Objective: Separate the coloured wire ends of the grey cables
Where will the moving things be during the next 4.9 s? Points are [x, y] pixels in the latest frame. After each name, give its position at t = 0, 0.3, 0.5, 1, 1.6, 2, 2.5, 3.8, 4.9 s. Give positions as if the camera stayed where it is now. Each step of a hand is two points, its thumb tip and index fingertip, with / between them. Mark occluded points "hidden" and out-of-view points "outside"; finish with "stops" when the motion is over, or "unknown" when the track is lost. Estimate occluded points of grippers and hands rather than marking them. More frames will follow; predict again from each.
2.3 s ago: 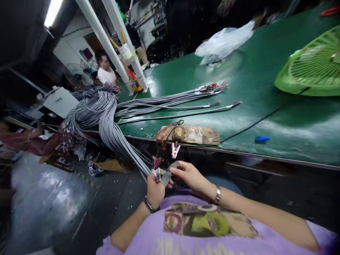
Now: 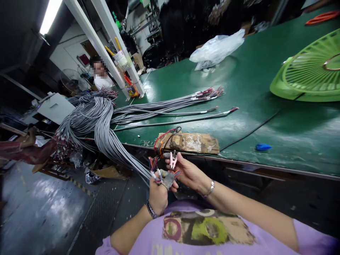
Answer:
left hand: [172, 173]/[172, 179] [173, 174]/[173, 180] [172, 173]/[173, 180] [174, 173]/[173, 182] [170, 180]/[170, 185] [181, 190]/[179, 191] [175, 185]/[176, 192] [176, 188]/[178, 196] [172, 176]/[176, 185]
right hand: [177, 152]/[165, 162] [175, 151]/[167, 159] [175, 151]/[168, 159] [173, 152]/[168, 155] [178, 159]/[169, 168] [169, 187]/[169, 188] [175, 184]/[174, 184] [172, 183]/[173, 186] [179, 153]/[171, 163]

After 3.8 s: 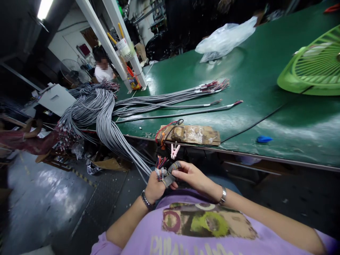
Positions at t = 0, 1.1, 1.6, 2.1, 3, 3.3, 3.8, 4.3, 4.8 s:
left hand: [176, 176]/[178, 184] [173, 165]/[176, 173] [176, 163]/[179, 171] [173, 165]/[176, 173] [175, 168]/[178, 177] [182, 176]/[181, 185] [181, 174]/[181, 181] [170, 170]/[172, 175] [172, 166]/[174, 173]
right hand: [173, 171]/[174, 174] [181, 144]/[172, 154] [177, 142]/[170, 149] unknown

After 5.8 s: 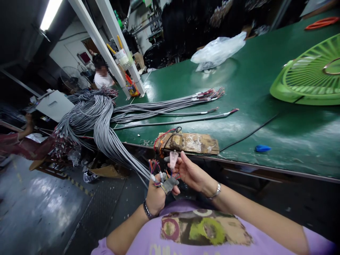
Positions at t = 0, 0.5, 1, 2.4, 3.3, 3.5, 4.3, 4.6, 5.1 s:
left hand: [174, 178]/[176, 184] [174, 173]/[177, 178] [172, 175]/[175, 180] [170, 175]/[173, 180] [173, 184]/[175, 189] [171, 181]/[174, 186] [172, 183]/[173, 187] [168, 181]/[171, 185] [164, 177]/[167, 183]
right hand: [180, 151]/[171, 162] [177, 154]/[166, 159] [179, 153]/[168, 162] [179, 153]/[171, 162] [174, 175]/[174, 180] [173, 179]/[175, 182] [170, 178]/[172, 182] [170, 178]/[175, 182] [171, 173]/[172, 178]

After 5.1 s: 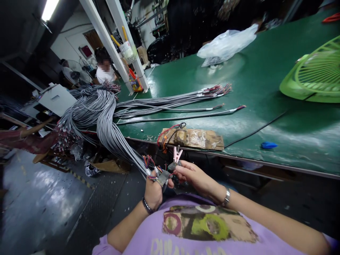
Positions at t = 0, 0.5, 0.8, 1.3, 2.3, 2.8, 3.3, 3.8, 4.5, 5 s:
left hand: [167, 171]/[170, 177] [175, 177]/[177, 185] [171, 175]/[173, 180] [173, 168]/[174, 175] [172, 173]/[174, 179] [171, 173]/[173, 178] [169, 172]/[170, 176] [172, 167]/[175, 172] [172, 172]/[174, 177] [176, 176]/[176, 183]
right hand: [175, 167]/[176, 172] [171, 173]/[172, 175] [174, 166]/[180, 170] [179, 150]/[176, 161] [183, 155]/[178, 162] [174, 170]/[177, 174] [174, 170]/[178, 172] [180, 147]/[171, 154] [182, 158]/[175, 164] [175, 166]/[178, 171]

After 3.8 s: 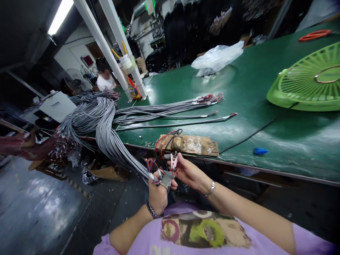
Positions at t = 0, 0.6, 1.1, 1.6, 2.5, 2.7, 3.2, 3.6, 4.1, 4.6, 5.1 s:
left hand: [169, 173]/[172, 178] [169, 178]/[171, 183] [173, 182]/[174, 189] [173, 174]/[174, 179] [175, 175]/[175, 181] [175, 176]/[175, 181] [170, 179]/[171, 183] [168, 176]/[170, 180] [172, 184]/[172, 188] [164, 179]/[166, 182] [165, 180]/[167, 183]
right hand: [177, 153]/[168, 160] [178, 164]/[172, 170] [173, 172]/[175, 177] unknown

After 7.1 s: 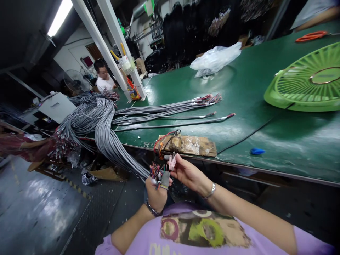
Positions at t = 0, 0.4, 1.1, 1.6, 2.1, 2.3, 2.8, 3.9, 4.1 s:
bundle of grey cables with coloured wire ends: [117, 152] [117, 152] [113, 155] [109, 163] [106, 164] [105, 163] [106, 157] [114, 153] [114, 153]
left hand: [168, 174]/[169, 178] [168, 175]/[170, 179] [165, 181]/[166, 178] [169, 199]/[164, 178] [169, 201]/[165, 183] [163, 201]/[162, 185] [128, 201]/[134, 191] [169, 181]/[172, 180] [166, 179]/[169, 184]
right hand: [176, 154]/[169, 160] [175, 154]/[170, 158] [181, 171]/[179, 174] [178, 200]/[176, 199] [162, 205]/[158, 198] [163, 199]/[163, 202] [167, 192]/[169, 195] [170, 190]/[177, 198] [174, 182]/[177, 187]

